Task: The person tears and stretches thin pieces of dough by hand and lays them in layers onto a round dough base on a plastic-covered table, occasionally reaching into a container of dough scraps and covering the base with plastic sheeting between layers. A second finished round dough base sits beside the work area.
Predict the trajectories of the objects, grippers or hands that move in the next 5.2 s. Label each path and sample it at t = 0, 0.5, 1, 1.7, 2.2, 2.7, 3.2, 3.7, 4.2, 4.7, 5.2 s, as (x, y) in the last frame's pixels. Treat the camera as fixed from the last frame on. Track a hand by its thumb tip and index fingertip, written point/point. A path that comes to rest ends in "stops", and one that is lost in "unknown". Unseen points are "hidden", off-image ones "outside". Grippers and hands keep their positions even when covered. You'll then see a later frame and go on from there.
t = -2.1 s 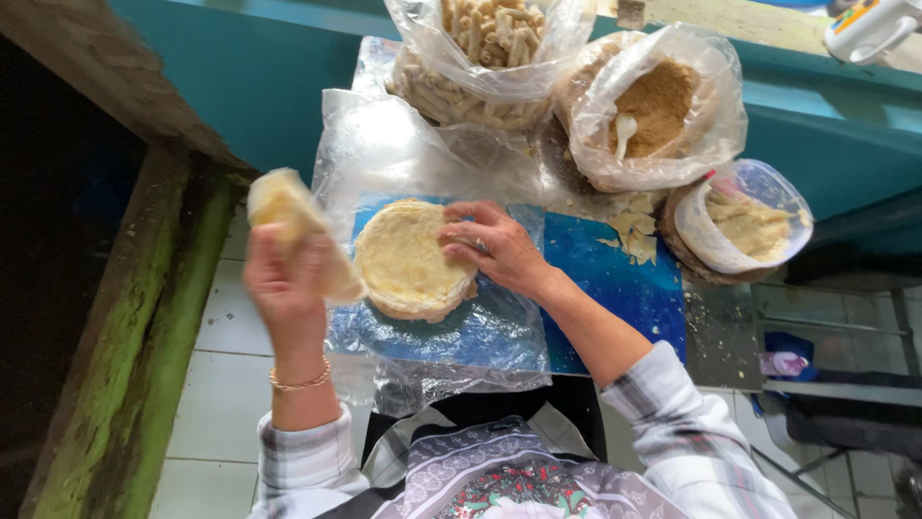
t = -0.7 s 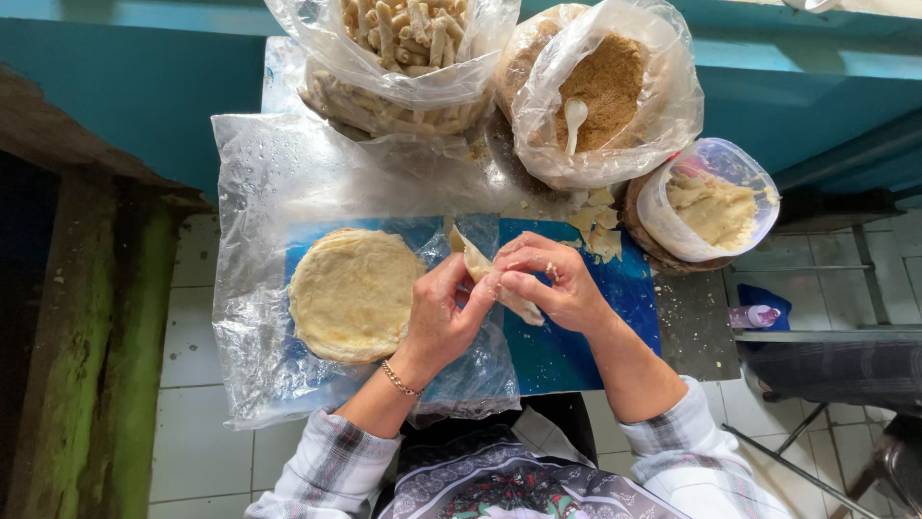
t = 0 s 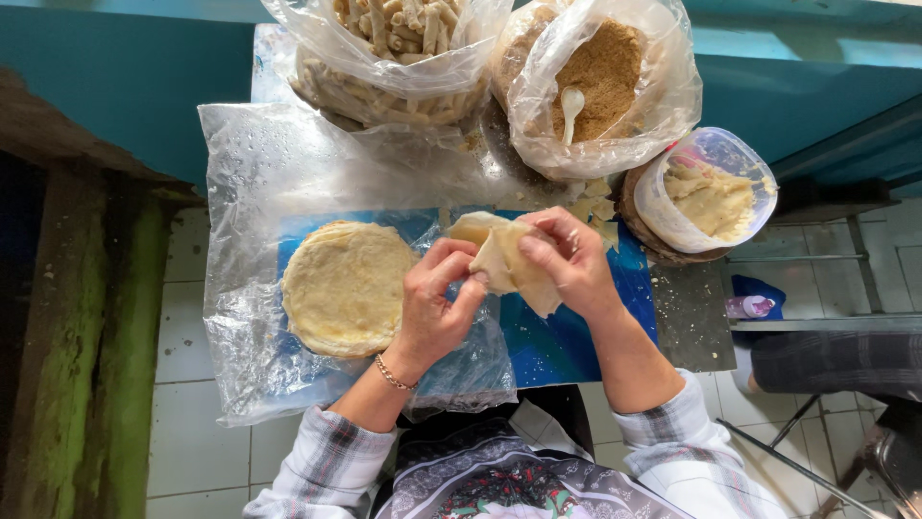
thin torn dough wrapper: (507, 259) (508, 279) (505, 282) (510, 275) (499, 270) (502, 267) (509, 283) (499, 279) (474, 265) (480, 313) (467, 328)
thin round dough wrapper: hidden hidden hidden hidden hidden hidden hidden hidden (538, 247) (544, 300) (565, 307)
left hand: (482, 275)/(480, 269) (494, 273)/(480, 263) (487, 274)/(476, 270) (483, 267)/(471, 256) (466, 251)/(458, 253) (459, 251)/(457, 247) (492, 282)/(478, 282) (487, 261)/(477, 253) (463, 262)/(459, 248) (471, 303)/(471, 289) (438, 324)/(447, 302)
right hand: (525, 245)/(522, 231) (506, 283)/(510, 243) (520, 281)/(517, 241) (525, 262)/(524, 241) (531, 265)/(527, 241) (536, 245)/(535, 237) (517, 284)/(518, 252) (516, 276)/(518, 254) (555, 242)/(555, 229) (571, 268)/(575, 263) (613, 275)/(615, 270)

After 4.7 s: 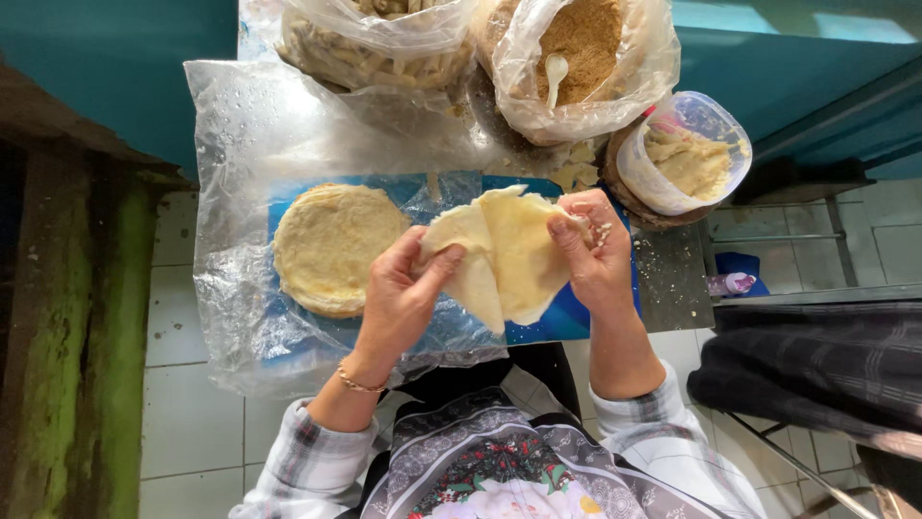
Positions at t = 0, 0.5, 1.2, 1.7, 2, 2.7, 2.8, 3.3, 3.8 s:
thin torn dough wrapper: (467, 262) (455, 280) (425, 294) (349, 340) (403, 339) (466, 315) (466, 317) (468, 316) (468, 324)
thin round dough wrapper: (529, 252) (549, 261) (589, 264) (413, 208) (351, 244) stops
left hand: (458, 252)/(458, 241) (427, 276)/(436, 256) (396, 277)/(400, 268) (346, 328)/(348, 309) (403, 317)/(410, 302) (469, 346)/(456, 315) (462, 349)/(455, 321) (463, 345)/(466, 308) (463, 346)/(470, 313)
right hand: (554, 220)/(558, 215) (594, 227)/(596, 223) (651, 234)/(644, 229) (455, 190)/(461, 170) (444, 343)/(419, 273) (492, 336)/(483, 316) (492, 332)/(485, 316) (484, 341)/(476, 311) (510, 336)/(487, 309)

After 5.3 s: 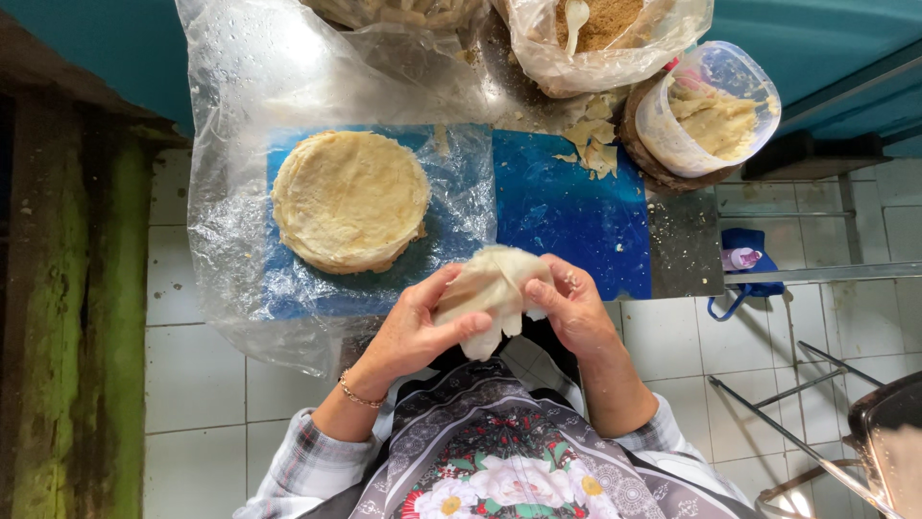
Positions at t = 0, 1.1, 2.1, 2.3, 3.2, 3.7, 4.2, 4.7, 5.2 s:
thin torn dough wrapper: (490, 293) (550, 227) stops
thin round dough wrapper: (353, 195) (353, 195) (341, 197) (343, 196) (356, 192) (351, 201) (369, 210) (395, 231) (426, 250)
left hand: (486, 321)/(487, 279) (536, 293)/(540, 277) (322, 261)/(268, 234) (320, 252)/(318, 251) (335, 240)/(350, 247) (355, 244)/(356, 245) (388, 271)/(373, 264) (400, 292)/(386, 285) (421, 264)/(416, 253)
right hand: (530, 285)/(521, 273) (612, 264)/(594, 252) (368, 231)/(366, 221) (374, 206)/(370, 197) (362, 239)/(360, 228) (371, 242)/(370, 232) (406, 248)/(401, 238) (422, 260)/(433, 254) (445, 257)/(453, 220)

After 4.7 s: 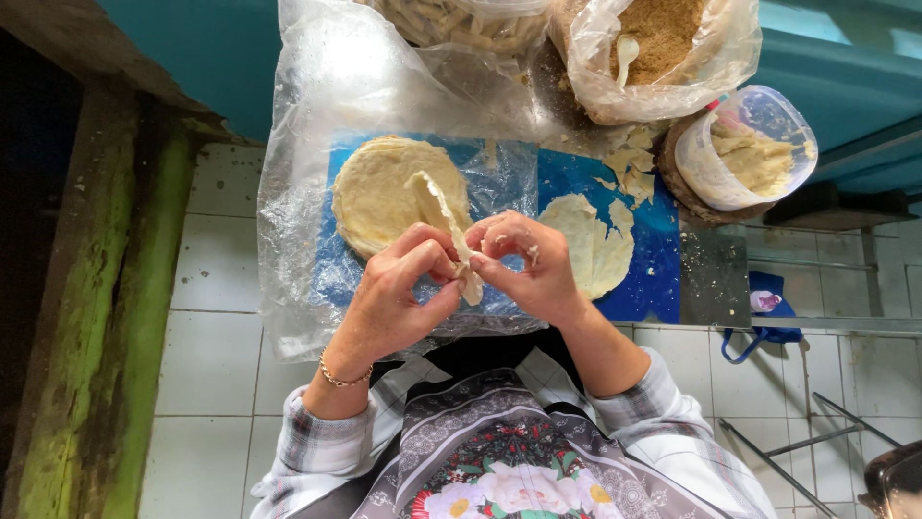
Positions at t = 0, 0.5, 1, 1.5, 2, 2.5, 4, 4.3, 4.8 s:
thin round dough wrapper: (449, 231) (475, 251) (487, 254) (491, 258) (499, 264) (502, 265) (503, 271) (498, 271) (512, 285)
left hand: (456, 285)/(445, 277) (477, 261)/(474, 250) (481, 278)/(480, 268) (514, 292)/(493, 261) (502, 284)/(496, 251) (504, 294)/(509, 261) (507, 288)/(505, 265) (500, 292)/(506, 271) (510, 290)/(507, 282)
right hand: (475, 259)/(486, 254) (495, 259)/(507, 224) (513, 258)/(531, 253) (507, 282)/(528, 264) (519, 268)/(528, 247) (515, 281)/(531, 252) (521, 285)/(531, 259) (539, 268)/(527, 259) (529, 290)/(531, 276)

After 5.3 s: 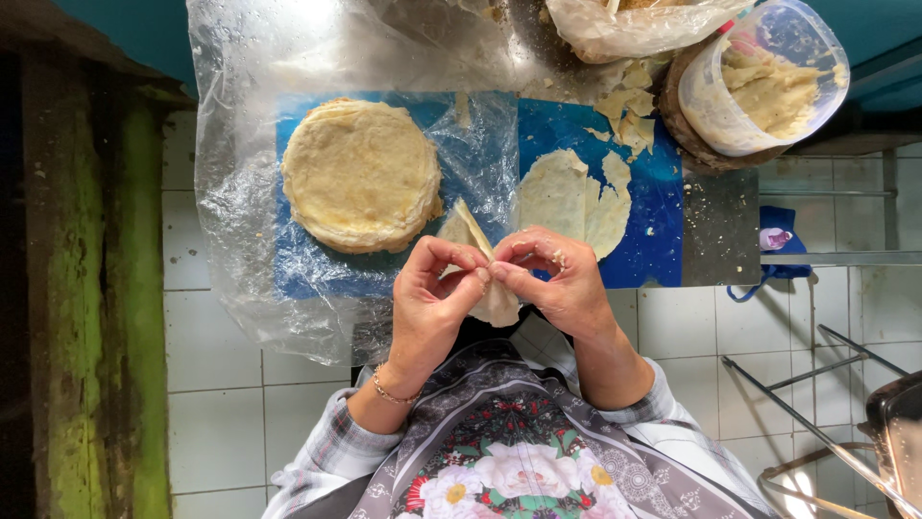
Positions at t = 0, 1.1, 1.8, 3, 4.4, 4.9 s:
thin round dough wrapper: (483, 270) (506, 261) (512, 277) (513, 264) (494, 252) (496, 256)
left hand: (483, 270)/(468, 261) (454, 281)/(467, 262) (464, 278)/(478, 271) (512, 235)/(514, 214) (499, 262)/(487, 245) (481, 250)/(473, 243)
right hand: (501, 269)/(500, 261) (552, 238)/(558, 223) (543, 248)/(542, 235) (527, 256)/(529, 215) (515, 250)/(508, 244) (525, 247)/(523, 240)

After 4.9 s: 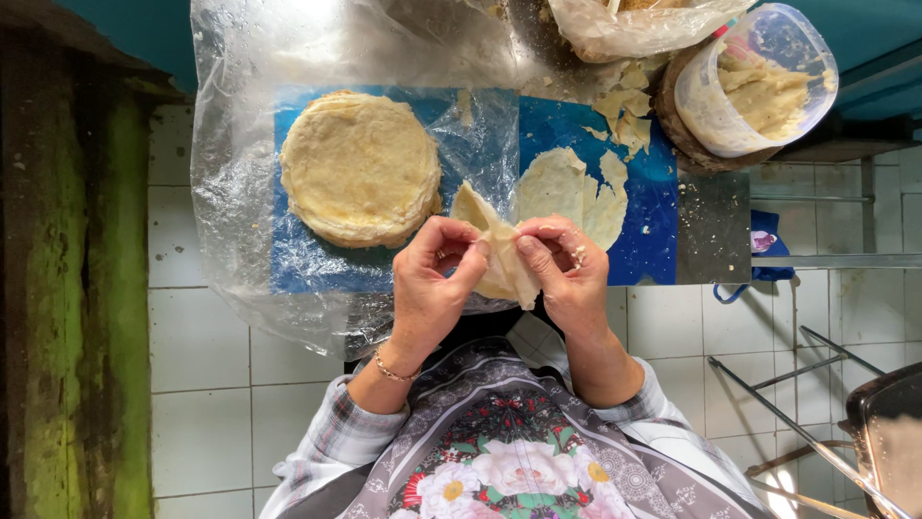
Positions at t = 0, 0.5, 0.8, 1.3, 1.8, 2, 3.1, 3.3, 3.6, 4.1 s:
thin round dough wrapper: (497, 251) (504, 249) (512, 256) (521, 275) (516, 261) (520, 260) (600, 241) (676, 228) (618, 213) (645, 225)
thin round dough wrapper: hidden hidden hidden hidden hidden hidden (445, 260) (392, 282) (381, 293) (546, 251)
left hand: (482, 244)/(474, 237) (489, 248)/(479, 238) (491, 250)/(482, 236) (498, 232)/(502, 238) (469, 234)/(472, 239) (489, 248)/(486, 239) (369, 254)/(374, 256) (333, 263)/(337, 263) (353, 268)/(353, 268) (540, 276)/(537, 274)
right hand: (526, 243)/(524, 235) (553, 242)/(542, 237) (531, 232)/(533, 219) (555, 243)/(548, 239) (548, 235)/(554, 228) (539, 254)/(548, 241) (681, 212)/(676, 215) (740, 203)/(737, 201) (699, 185)/(701, 179) (684, 209)/(709, 187)

